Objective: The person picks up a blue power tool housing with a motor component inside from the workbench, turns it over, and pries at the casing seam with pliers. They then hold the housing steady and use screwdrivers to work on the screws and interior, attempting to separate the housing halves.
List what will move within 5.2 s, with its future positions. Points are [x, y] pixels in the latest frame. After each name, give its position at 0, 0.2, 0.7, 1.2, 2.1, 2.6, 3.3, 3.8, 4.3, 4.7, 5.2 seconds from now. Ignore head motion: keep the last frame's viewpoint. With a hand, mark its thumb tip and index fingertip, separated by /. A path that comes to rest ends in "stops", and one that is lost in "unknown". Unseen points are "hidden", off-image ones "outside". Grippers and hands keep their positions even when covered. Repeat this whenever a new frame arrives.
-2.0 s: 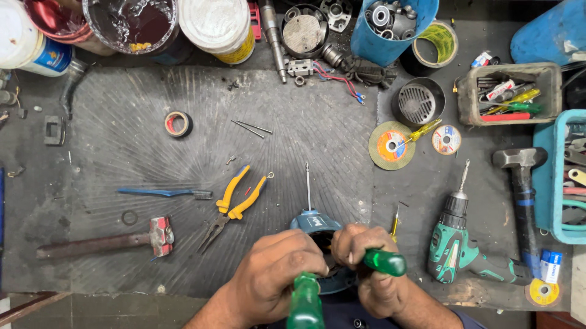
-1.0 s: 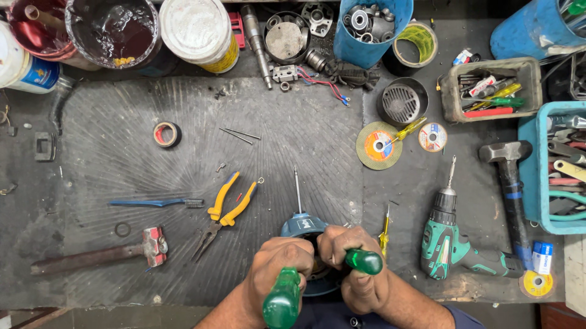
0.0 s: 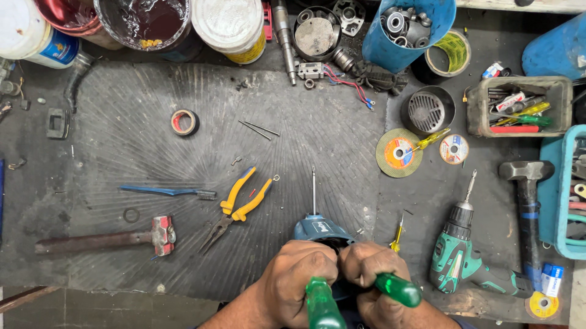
large green-handled screwdriver: [321, 303] [318, 303] [322, 304] [325, 307] [323, 310] [315, 305] [312, 302] [320, 303] [312, 303] [293, 300] [291, 299]
smaller green-handled screwdriver: [396, 289] [395, 296] [399, 303] [385, 288] [404, 295] [395, 278] [390, 283] [420, 309] [388, 294] stops
left hand: [339, 290]/[324, 281] [337, 291]/[322, 280] [337, 290]/[324, 280] [336, 287]/[324, 282] [340, 295]/[327, 284] [334, 281]/[323, 280] [334, 278]/[324, 279] [337, 283]/[325, 278] [335, 281]/[323, 280] [328, 286]/[319, 279] [327, 289]/[318, 277]
right hand: [396, 304]/[367, 280] [396, 306]/[366, 283] [402, 314]/[372, 291] [382, 302]/[359, 281] [407, 311]/[372, 284] [401, 298]/[366, 276] [393, 301]/[363, 278] [425, 326]/[382, 293] [391, 309]/[361, 289] stops

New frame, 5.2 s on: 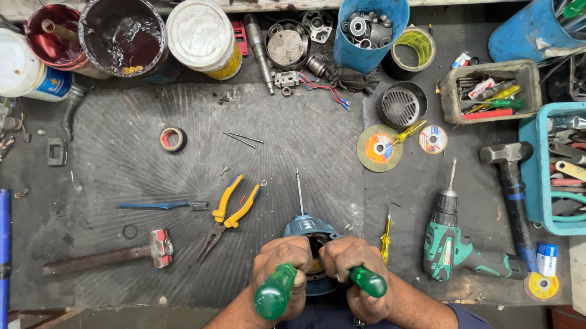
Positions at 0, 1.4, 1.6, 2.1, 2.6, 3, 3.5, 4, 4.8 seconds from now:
large green-handled screwdriver: [276, 290] [291, 296] [299, 299] [305, 297] [300, 302] [309, 289] [305, 296] [296, 298] [296, 304]
smaller green-handled screwdriver: [366, 281] [369, 283] [389, 308] [368, 278] [365, 294] [369, 278] [371, 282] [357, 277] [358, 277]
left hand: [307, 277]/[302, 269] [316, 269]/[302, 275] [318, 272]/[306, 273] [324, 277]/[310, 274] [324, 281]/[310, 277] [325, 276]/[312, 273] [325, 277]/[313, 274] stops
right hand: [368, 294]/[344, 277] [371, 295]/[348, 277] [369, 306]/[358, 289] [367, 294]/[345, 277] [359, 308]/[342, 284] [365, 296]/[343, 274] [372, 297]/[347, 278] [360, 295]/[338, 274] [360, 294]/[338, 273]

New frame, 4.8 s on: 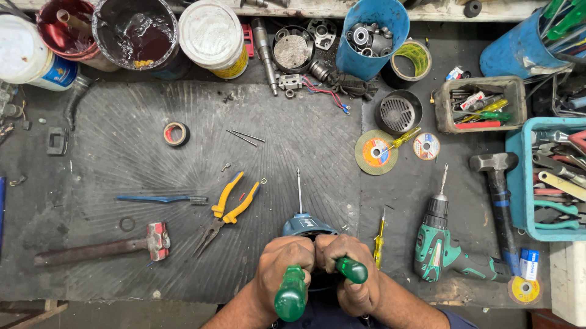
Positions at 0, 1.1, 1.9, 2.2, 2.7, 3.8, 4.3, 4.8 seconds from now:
large green-handled screwdriver: [291, 292] [292, 292] [296, 289] [290, 292] [299, 287] [311, 269] [309, 270] [303, 281]
smaller green-handled screwdriver: [351, 270] [368, 273] [365, 270] [368, 274] [365, 270] [358, 268] [354, 265] [373, 277]
left hand: [316, 268]/[302, 270] [316, 265]/[303, 270] [317, 269]/[304, 269] [315, 267]/[303, 270] [320, 269]/[306, 268] [322, 259]/[309, 261] [320, 263]/[311, 263] [317, 265]/[308, 265]
right hand: [353, 284]/[332, 267] [374, 288]/[346, 271] [372, 284]/[344, 270] [376, 287]/[346, 271] [370, 283]/[344, 268] [359, 283]/[337, 267] [355, 281]/[336, 266] [377, 291]/[347, 271]

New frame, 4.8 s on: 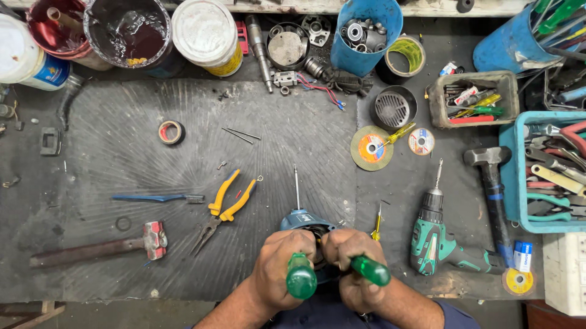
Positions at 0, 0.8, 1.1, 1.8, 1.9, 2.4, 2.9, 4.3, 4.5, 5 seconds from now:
large green-handled screwdriver: [300, 275] [295, 264] [304, 250] [292, 254] [292, 265] [306, 292] [288, 281] [299, 256] [297, 260] [290, 260]
smaller green-handled screwdriver: [369, 270] [353, 255] [361, 251] [362, 242] [363, 249] [373, 257] [370, 256] [365, 250] [363, 252] [362, 256]
right hand: [373, 283]/[344, 265] [356, 271]/[334, 256] [366, 274]/[339, 253] [360, 258]/[340, 247] [361, 265]/[340, 252] [371, 273]/[346, 253] [367, 271]/[344, 253] [366, 266]/[341, 252] [365, 268]/[342, 253] [361, 275]/[338, 257]

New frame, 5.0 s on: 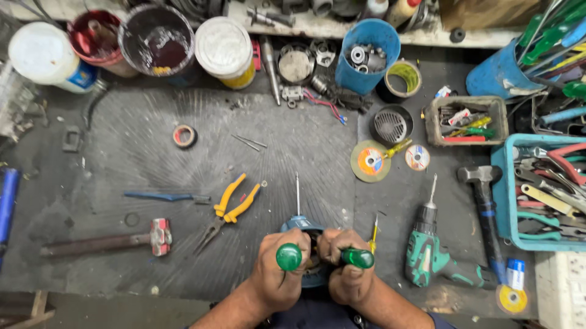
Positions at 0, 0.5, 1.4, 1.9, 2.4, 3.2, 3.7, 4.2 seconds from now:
large green-handled screwdriver: [288, 257] [303, 258] [304, 255] [298, 262] [293, 260] [306, 273] [279, 264] [287, 271]
smaller green-handled screwdriver: [356, 258] [354, 253] [358, 252] [360, 254] [360, 260] [352, 268] [372, 272] [365, 265]
right hand: [353, 274]/[334, 260] [352, 269]/[334, 257] [359, 266]/[338, 254] [362, 263]/[340, 257] [364, 264]/[340, 261] [361, 279]/[334, 264] [391, 291]/[348, 269] [381, 279]/[342, 262]

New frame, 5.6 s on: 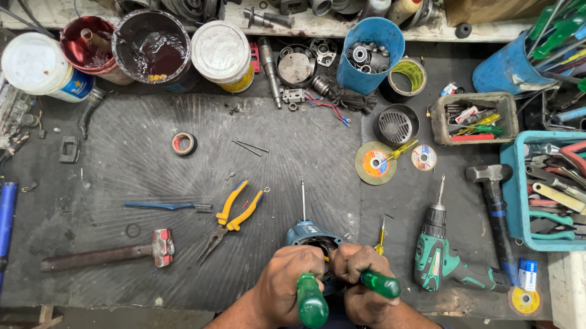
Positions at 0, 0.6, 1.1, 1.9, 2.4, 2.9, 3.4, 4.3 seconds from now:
large green-handled screwdriver: [310, 299] [310, 295] [310, 294] [313, 295] [316, 295] [315, 294] [310, 285] [296, 296]

